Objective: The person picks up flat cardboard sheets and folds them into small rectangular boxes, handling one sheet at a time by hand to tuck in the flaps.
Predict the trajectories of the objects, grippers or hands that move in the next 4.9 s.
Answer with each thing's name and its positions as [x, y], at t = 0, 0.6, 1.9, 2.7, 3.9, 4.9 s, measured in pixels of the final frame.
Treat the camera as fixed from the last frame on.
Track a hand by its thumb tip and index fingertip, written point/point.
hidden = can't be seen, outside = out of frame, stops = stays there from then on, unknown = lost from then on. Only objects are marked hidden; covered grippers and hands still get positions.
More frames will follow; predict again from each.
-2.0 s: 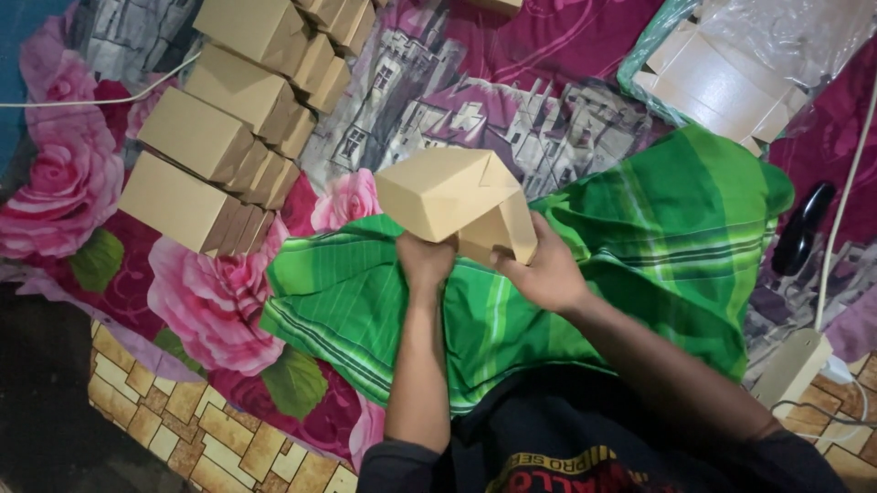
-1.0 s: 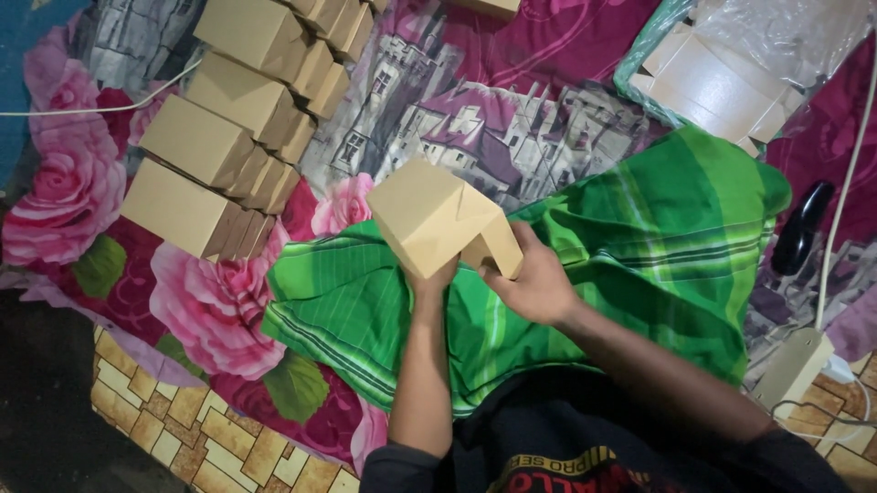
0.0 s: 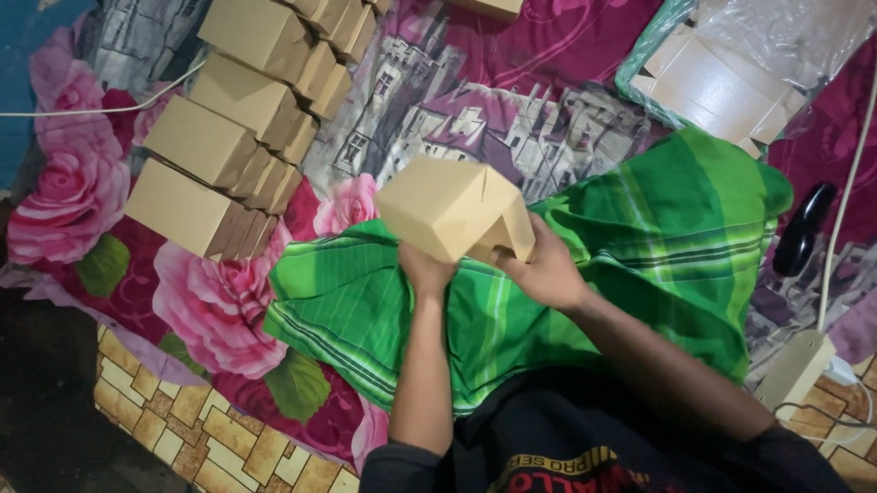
folded brown cardboard box: [454, 208] [507, 165] [522, 188] [490, 178] [465, 168] [474, 157]
left hand: [437, 233]/[435, 219] [450, 243]/[435, 210] [499, 253]/[485, 248] [486, 256]/[474, 242] [469, 205]/[442, 177] [426, 204]/[428, 193]
right hand: [493, 254]/[510, 215] [535, 227]/[534, 207] [489, 244]/[492, 245] [489, 244]/[497, 253] [528, 144]/[528, 133] [543, 189]/[535, 164]

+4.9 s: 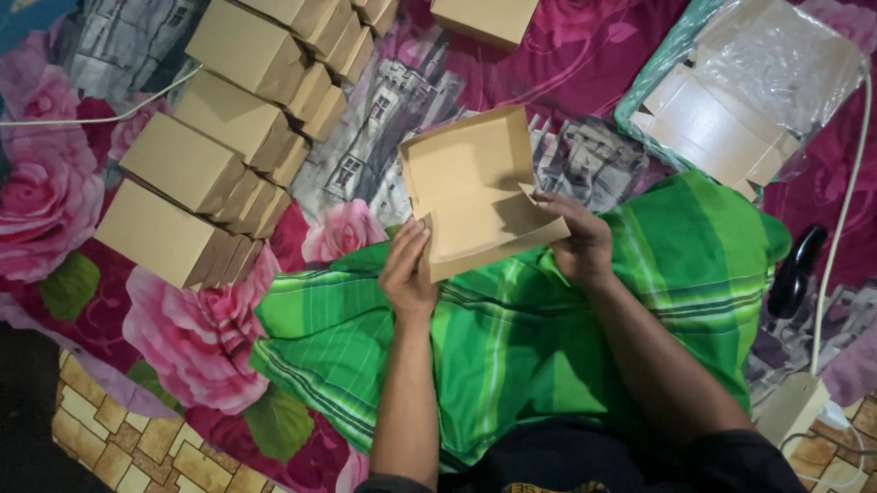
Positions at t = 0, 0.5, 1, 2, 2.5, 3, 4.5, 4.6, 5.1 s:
folded brown cardboard box: [476, 194] [475, 194] [483, 221] [483, 228] [481, 226] [485, 231] [486, 230] [485, 228] [474, 216]
left hand: [426, 244]/[427, 232] [429, 237]/[411, 211] [432, 245]/[436, 219] [438, 243]/[436, 225] [436, 245]/[433, 227] [451, 248]/[438, 219] [436, 232]/[420, 205] [441, 232]/[422, 205] [421, 225]/[403, 206]
right hand: [545, 227]/[538, 204] [541, 224]/[542, 189] [534, 212]/[523, 195] [532, 224]/[531, 205] [535, 218]/[527, 202] [528, 224]/[519, 199] [528, 222]/[526, 178] [526, 228]/[524, 176] [517, 232]/[523, 195]

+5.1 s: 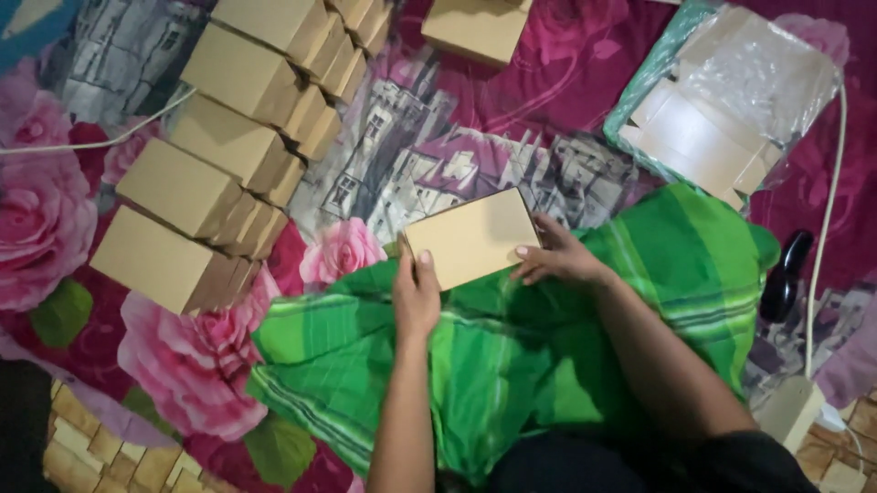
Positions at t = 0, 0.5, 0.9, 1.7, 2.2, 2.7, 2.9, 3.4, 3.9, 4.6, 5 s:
folded brown cardboard box: [471, 238] [489, 38] [472, 10] [477, 21] stops
flat die-cut cardboard sheet: [726, 105] [726, 105] [726, 105] [726, 105] [726, 105] [724, 105] [724, 106] [730, 97] [733, 96] [671, 75] [420, 131]
left hand: [421, 249]/[401, 230] [448, 269]/[443, 260] [441, 254]/[447, 235] [440, 250]/[450, 244] [449, 265]/[445, 250] [446, 261]/[441, 250] [445, 262]/[442, 249] [446, 263]/[441, 250] [443, 261]/[439, 247] [435, 254]/[433, 234] [365, 227]/[333, 198]
right hand: [514, 253]/[518, 216] [524, 69]/[531, 67] [505, 35]/[518, 45] [609, 69]/[614, 61] [698, 163]/[694, 156] [676, 172]/[669, 150] [673, 178]/[671, 145] [676, 160]/[683, 161] [689, 146]/[694, 150] [728, 31]/[691, 16] [458, 186]/[450, 163]

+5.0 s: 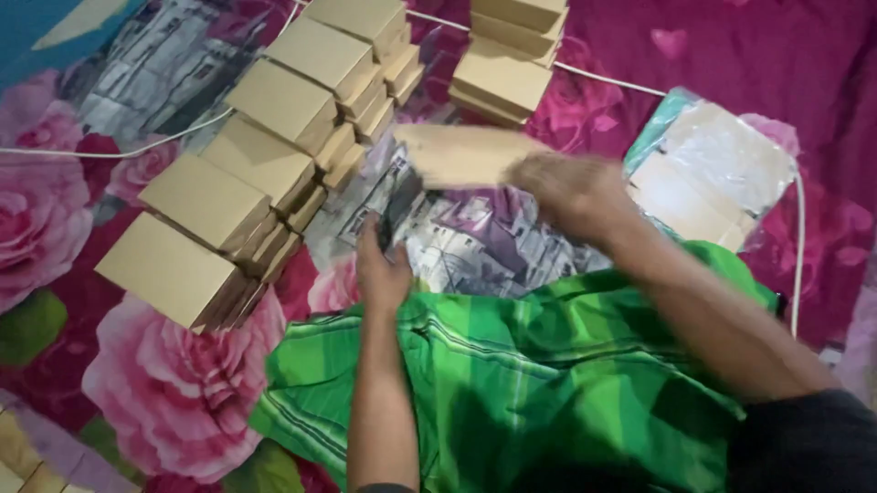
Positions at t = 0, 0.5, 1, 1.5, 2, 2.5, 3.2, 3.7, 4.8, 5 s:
flat die-cut cardboard sheet: [469, 156] [482, 201] [470, 202] [470, 200] [465, 194] [467, 199] stops
left hand: [398, 244]/[372, 212] [454, 288]/[457, 267] [461, 271]/[457, 263] [469, 271]/[473, 278] [462, 267]/[461, 251] [482, 287]/[480, 266] [461, 294]/[455, 275] [452, 295]/[446, 281] [466, 300]/[448, 281] [459, 288]/[449, 277]
right hand: [518, 202]/[513, 180] [494, 277]/[485, 260] [509, 285]/[504, 269] [525, 285]/[514, 265] [513, 248]/[515, 242] [494, 286]/[486, 271] [530, 272]/[511, 258] [535, 268]/[520, 254] stops

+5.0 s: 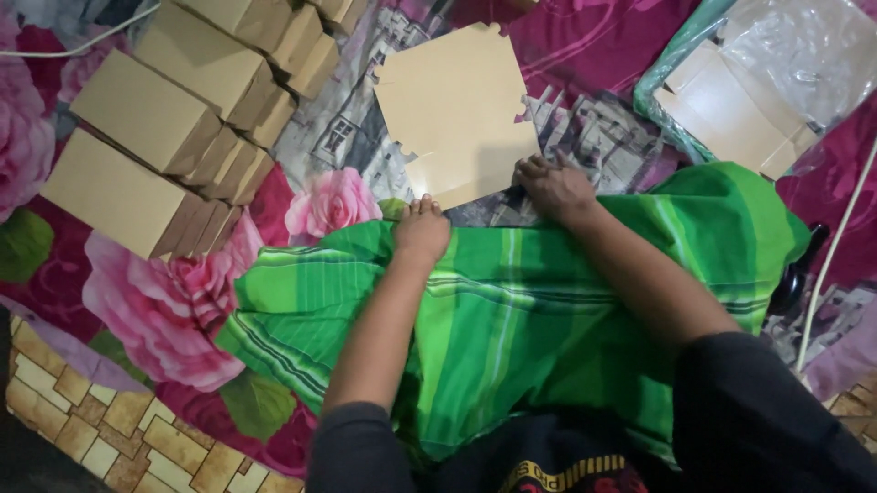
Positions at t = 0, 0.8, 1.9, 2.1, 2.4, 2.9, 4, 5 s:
left hand: [443, 217]/[435, 203] [418, 183]/[421, 179] [459, 153]/[450, 123] [451, 155]/[439, 127] [420, 171]/[408, 139] [465, 171]/[458, 135] [420, 172]/[401, 140] [453, 166]/[459, 132]
right hand: [527, 193]/[511, 177] [525, 165]/[507, 155] [465, 157]/[453, 122] [464, 155]/[456, 120] [489, 152]/[482, 114] [453, 156]/[439, 126] [506, 150]/[502, 109] [556, 118]/[556, 94]

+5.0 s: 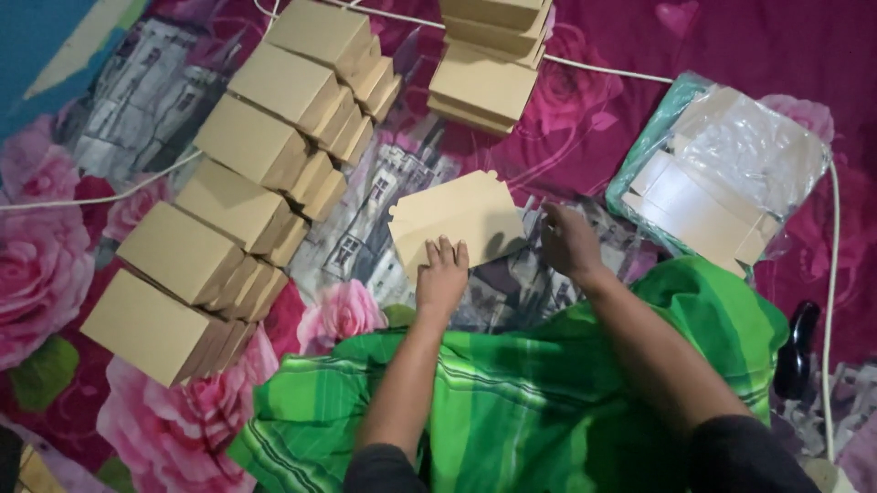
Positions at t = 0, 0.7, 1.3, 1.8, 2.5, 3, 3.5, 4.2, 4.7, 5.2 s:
flat die-cut cardboard sheet: [456, 225] [467, 249] [449, 244] [453, 252] [452, 247] [452, 241] stops
left hand: [456, 273]/[459, 243] [435, 223]/[447, 225] [435, 305]/[434, 287] [461, 298]/[464, 280] [447, 293]/[456, 283] [454, 279]/[456, 271] [464, 297]/[451, 271] [442, 308]/[421, 282] [472, 296]/[456, 268] [454, 301]/[429, 269]
right hand: [546, 227]/[543, 206] [532, 247]/[506, 222] [500, 283]/[488, 260] [486, 294]/[477, 283] [488, 289]/[484, 274] [466, 284]/[466, 271] [466, 294]/[451, 269] [503, 276]/[488, 252] [470, 297]/[457, 267] [477, 286]/[464, 260]

